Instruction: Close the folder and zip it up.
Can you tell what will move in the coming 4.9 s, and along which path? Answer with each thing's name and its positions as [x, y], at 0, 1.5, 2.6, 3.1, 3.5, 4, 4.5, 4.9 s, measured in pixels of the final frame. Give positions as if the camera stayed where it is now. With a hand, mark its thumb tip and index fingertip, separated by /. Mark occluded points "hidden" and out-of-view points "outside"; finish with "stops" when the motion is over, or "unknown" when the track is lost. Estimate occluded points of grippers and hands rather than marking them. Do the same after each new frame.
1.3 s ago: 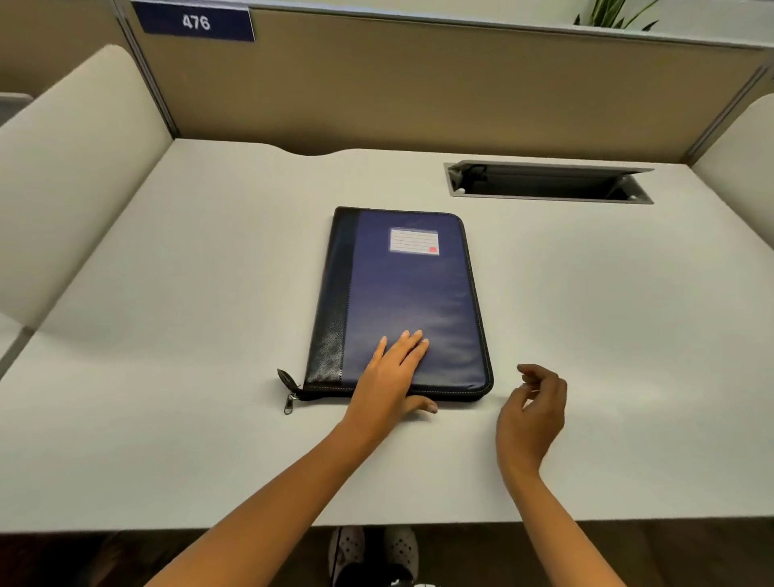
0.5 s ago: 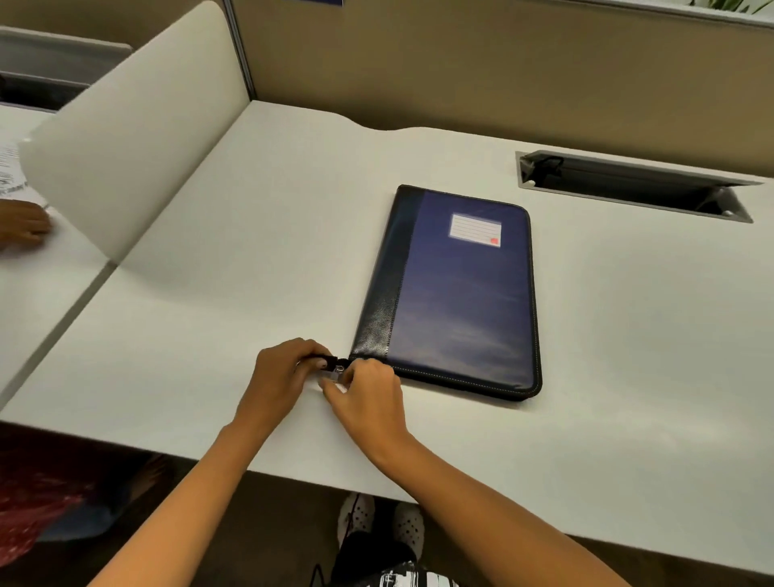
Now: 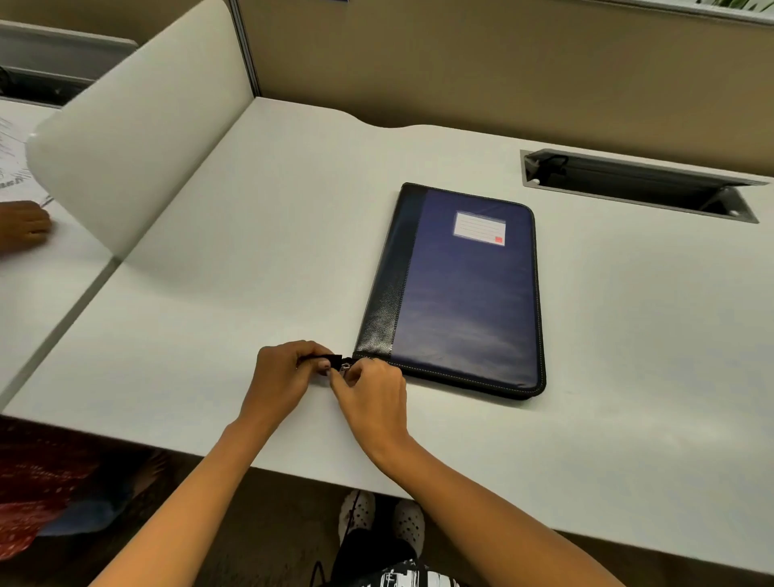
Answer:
left hand: [314, 362]/[332, 358] [312, 357]/[328, 353] [501, 394]/[529, 377] [514, 388]/[529, 363] [519, 386]/[532, 363] [515, 386]/[532, 368] [518, 395]/[526, 373] [539, 296]/[542, 300]
right hand: [332, 367]/[345, 381] [500, 406]/[502, 404] [543, 400]/[545, 395] [546, 396]/[548, 393] [549, 352]/[552, 352] [541, 286]/[540, 285] [538, 246]/[535, 248] [538, 248]/[537, 248]

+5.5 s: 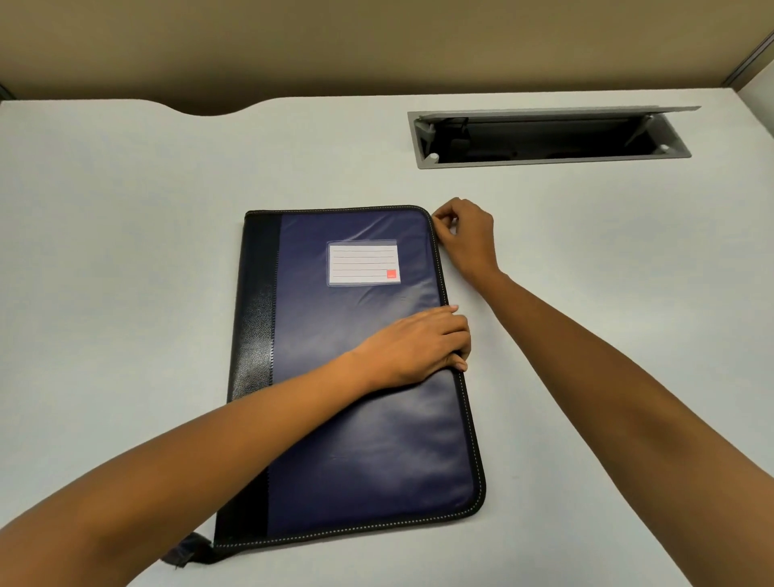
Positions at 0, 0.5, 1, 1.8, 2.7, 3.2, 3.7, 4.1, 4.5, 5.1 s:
left hand: [470, 357]/[456, 353] [427, 243]/[432, 233] [422, 198]/[405, 195] [377, 197]/[370, 193] [365, 191]/[355, 202] [370, 188]/[368, 194] [384, 190]/[378, 198] [318, 196]/[308, 205] [257, 198]/[242, 212] [215, 218]/[219, 236]
right hand: [437, 219]/[438, 222] [433, 209]/[428, 205] [426, 201]/[430, 194] [414, 214]/[422, 216] [410, 212]/[414, 215] [411, 214]/[414, 218] [411, 213]/[413, 214] [408, 211]/[411, 212] [406, 211]/[410, 212] [402, 210]/[410, 213]

